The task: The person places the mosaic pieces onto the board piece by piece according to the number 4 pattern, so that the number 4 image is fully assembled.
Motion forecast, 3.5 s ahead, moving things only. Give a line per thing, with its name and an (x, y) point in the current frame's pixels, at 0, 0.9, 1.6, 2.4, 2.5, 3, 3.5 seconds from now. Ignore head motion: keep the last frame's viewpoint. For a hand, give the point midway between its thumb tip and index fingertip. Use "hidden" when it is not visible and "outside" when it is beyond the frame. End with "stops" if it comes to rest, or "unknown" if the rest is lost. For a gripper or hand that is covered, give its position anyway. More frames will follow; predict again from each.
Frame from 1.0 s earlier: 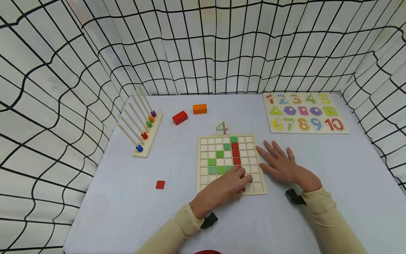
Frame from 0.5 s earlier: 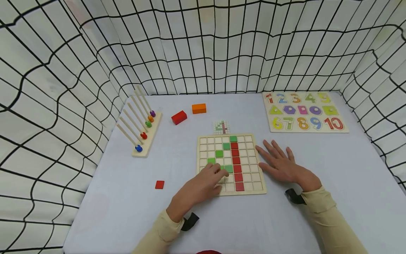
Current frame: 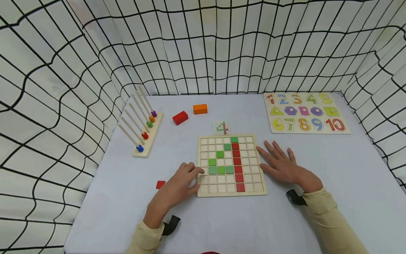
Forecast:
flat red square mosaic tile: (160, 185) (161, 185) (170, 180) (199, 166) (204, 165) (228, 164) hidden
left hand: (193, 179) (160, 185) (166, 179) (195, 166) (199, 166) (223, 164) (242, 165)

